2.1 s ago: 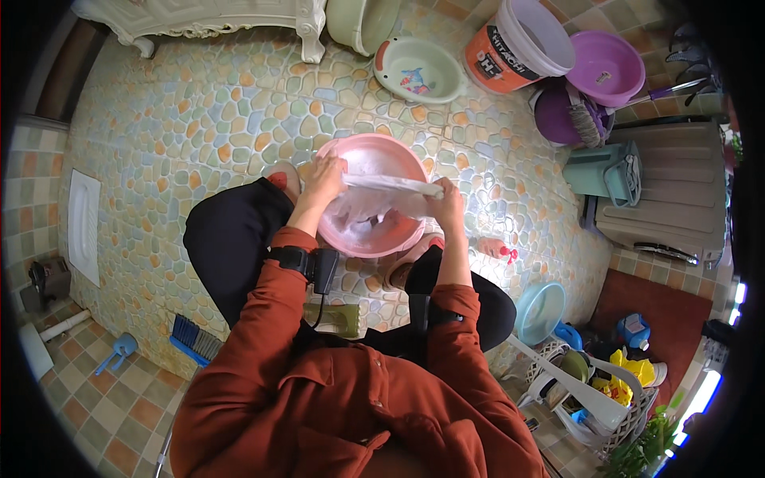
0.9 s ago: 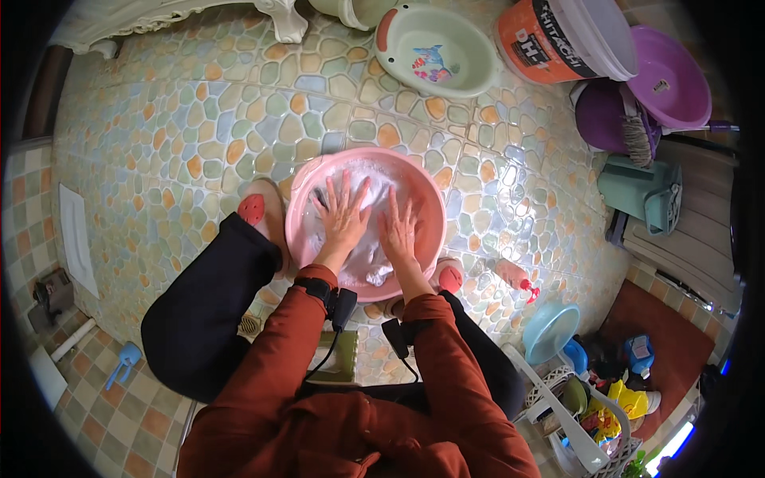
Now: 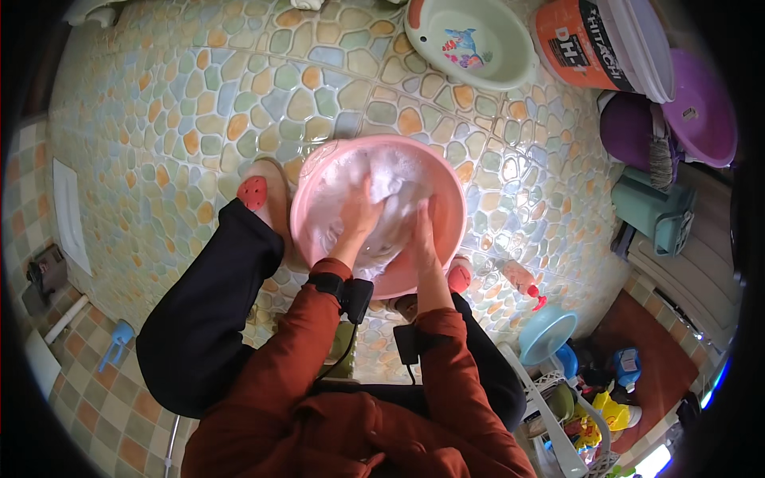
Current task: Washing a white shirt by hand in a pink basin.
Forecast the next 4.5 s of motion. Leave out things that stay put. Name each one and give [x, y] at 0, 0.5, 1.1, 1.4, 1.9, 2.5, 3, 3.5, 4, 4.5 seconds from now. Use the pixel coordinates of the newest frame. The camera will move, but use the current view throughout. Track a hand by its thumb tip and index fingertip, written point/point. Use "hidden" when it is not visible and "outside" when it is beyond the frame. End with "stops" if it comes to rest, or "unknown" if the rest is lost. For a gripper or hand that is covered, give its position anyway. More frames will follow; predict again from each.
white shirt: [388, 203] [411, 209] [396, 218] [432, 220] [402, 197] [419, 216] [403, 195] [391, 195] [392, 195] [387, 199]
left hand: [388, 196]/[365, 167] [430, 225]/[422, 205] [388, 198]/[374, 167] [458, 253]/[461, 232] [394, 177]/[381, 162] [444, 244]/[440, 222] [415, 179]/[399, 162] [397, 224]/[373, 214] [417, 184]/[405, 180] [391, 228]/[369, 217]
right hand: [426, 202]/[420, 191] [426, 187]/[412, 179] [413, 211]/[445, 197] [457, 197]/[437, 193] [418, 198]/[428, 189] [453, 197]/[432, 195] [430, 200]/[436, 191] [423, 215]/[406, 211] [408, 217]/[396, 217] [420, 211]/[434, 210]

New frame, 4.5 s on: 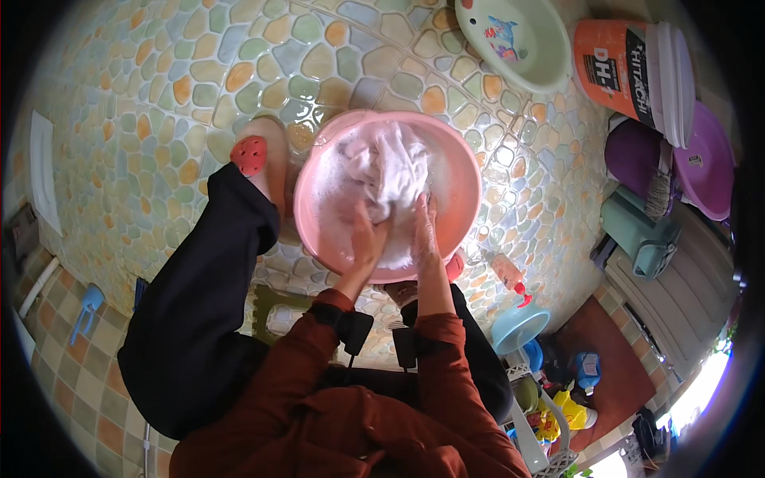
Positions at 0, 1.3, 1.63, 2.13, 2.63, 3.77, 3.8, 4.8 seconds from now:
white shirt: [387, 177] [426, 193] [414, 197] [389, 196] [415, 199] [379, 200] [377, 201] [381, 237]
left hand: [390, 209]/[366, 194] [440, 229]/[441, 204] [431, 203]/[435, 173] [388, 180]/[373, 156] [442, 214]/[442, 197] [357, 236]/[348, 215] [357, 239]/[349, 217] [393, 252]/[405, 225]
right hand: [421, 195]/[432, 193] [442, 171]/[433, 165] [442, 183]/[437, 175] [424, 193]/[413, 196] [433, 180]/[424, 173] [390, 242]/[395, 220] [386, 245]/[390, 222] [396, 242]/[411, 210]

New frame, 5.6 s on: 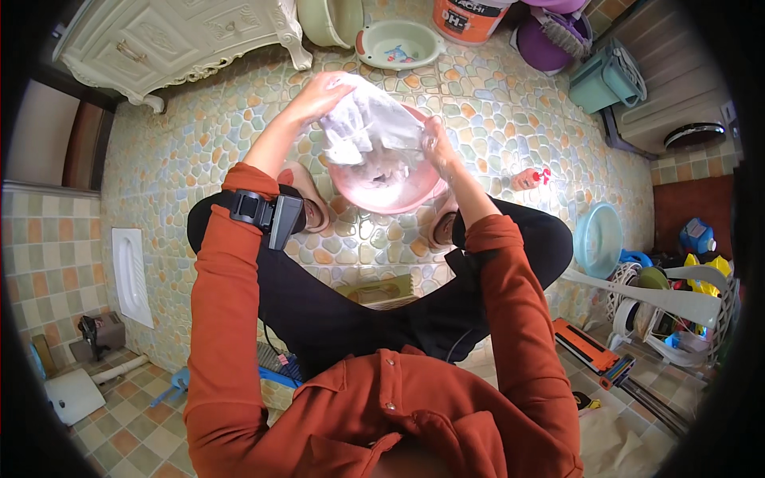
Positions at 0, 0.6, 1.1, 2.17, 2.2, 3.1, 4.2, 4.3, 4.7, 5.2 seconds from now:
white shirt: [368, 125] [367, 139] [388, 100] [388, 108] [387, 108] [375, 52] [376, 152] [378, 155] [373, 167] [382, 167]
left hand: [354, 88]/[358, 88] [329, 111]/[318, 111] [326, 130]/[312, 116] [281, 102]/[293, 89] [280, 91]/[296, 80] outside [338, 126]/[337, 114] [353, 148]/[353, 143] [359, 206]/[367, 189] [352, 173]/[351, 174]
right hand: [417, 131]/[418, 122] [433, 111]/[428, 103] [445, 20]/[437, 9] [522, 38]/[508, 26] [521, 39]/[508, 27] outside [416, 126]/[415, 120] [407, 147]/[403, 146] [402, 204]/[388, 186] [424, 170]/[426, 174]

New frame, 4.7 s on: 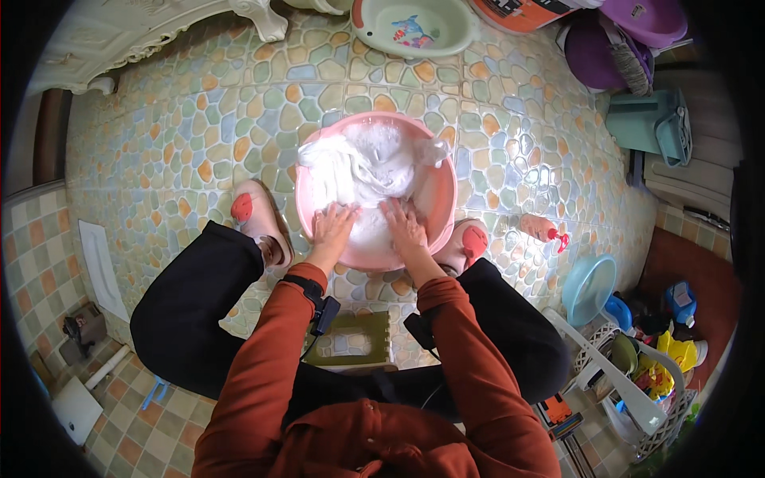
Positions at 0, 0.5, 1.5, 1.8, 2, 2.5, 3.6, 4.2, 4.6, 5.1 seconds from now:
white shirt: [368, 179] [381, 197] [378, 195] [375, 200] [387, 204] [391, 185] [396, 192] [418, 191] [391, 174] [409, 189]
left hand: [345, 229]/[357, 207] [340, 205]/[338, 199] [367, 175]/[354, 157] [372, 186]/[358, 176] [373, 194]/[367, 194] [427, 185]/[418, 164] [396, 169]/[385, 155] [437, 214]/[412, 190] [371, 170]/[350, 161] [436, 218]/[414, 202]
right hand: [397, 233]/[384, 208] [433, 207]/[434, 210] [390, 184]/[404, 164] [382, 203]/[387, 192] [396, 184]/[401, 175] [412, 159]/[394, 163] [416, 171]/[408, 174] [420, 166]/[403, 172] [405, 180]/[404, 176] [412, 180]/[401, 180]

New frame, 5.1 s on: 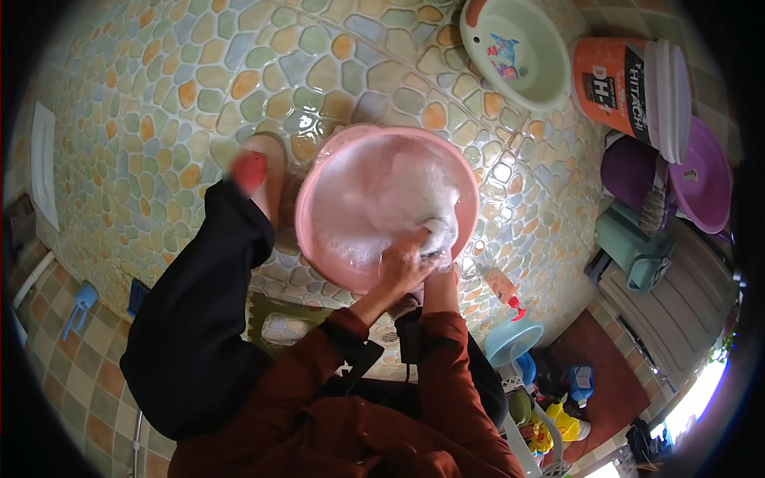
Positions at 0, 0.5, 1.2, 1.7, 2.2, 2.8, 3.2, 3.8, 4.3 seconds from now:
white shirt: [421, 215] [409, 194] [429, 212] [402, 201] [419, 208] [431, 222] [422, 224] [433, 259] [415, 204]
left hand: [433, 256]/[419, 230] [389, 178]/[362, 161] [442, 235]/[434, 205] [395, 193]/[386, 163] [439, 205]/[424, 180] [441, 239]/[440, 214] [437, 197]/[421, 181] [375, 238]/[376, 210] [390, 214]/[401, 182]
right hand: [431, 212]/[416, 200] [428, 228]/[433, 214] [444, 192]/[424, 183] [433, 195]/[446, 185] [439, 200]/[429, 192] [421, 202]/[424, 197] [451, 210]/[446, 205] [506, 282]/[501, 273] [434, 224]/[463, 204]

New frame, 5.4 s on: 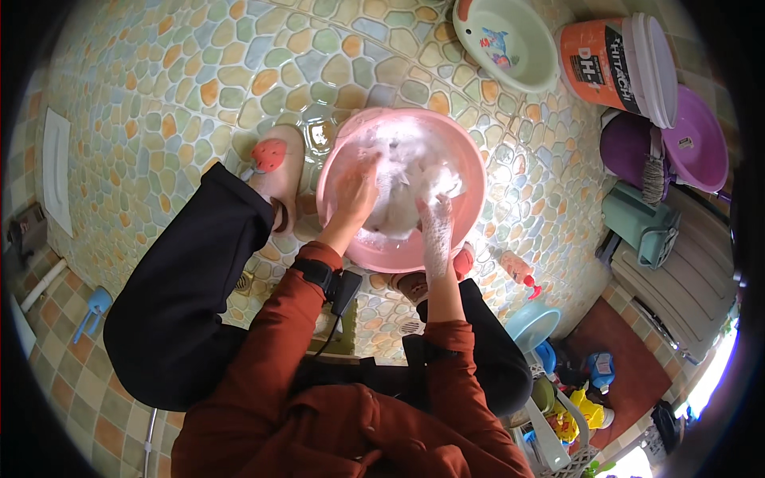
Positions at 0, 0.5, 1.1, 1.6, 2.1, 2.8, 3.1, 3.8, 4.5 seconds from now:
white shirt: [404, 189] [433, 212] [412, 192] [405, 202] [479, 239] [393, 191] [397, 180] [391, 176] [411, 180]
left hand: [385, 181]/[386, 152] [428, 239]/[430, 206] [391, 156]/[392, 140] [377, 170]/[386, 163] [442, 196]/[461, 162] [365, 229]/[369, 213] [363, 205]/[386, 180] [373, 203]/[379, 170] [399, 181]/[384, 150]
right hand: [437, 198]/[437, 193] [447, 203]/[437, 195] [447, 181]/[456, 165] [448, 217]/[452, 202] [526, 251]/[528, 236] [405, 230]/[401, 229] [387, 237]/[386, 223] [436, 190]/[425, 191] [432, 189]/[424, 185]

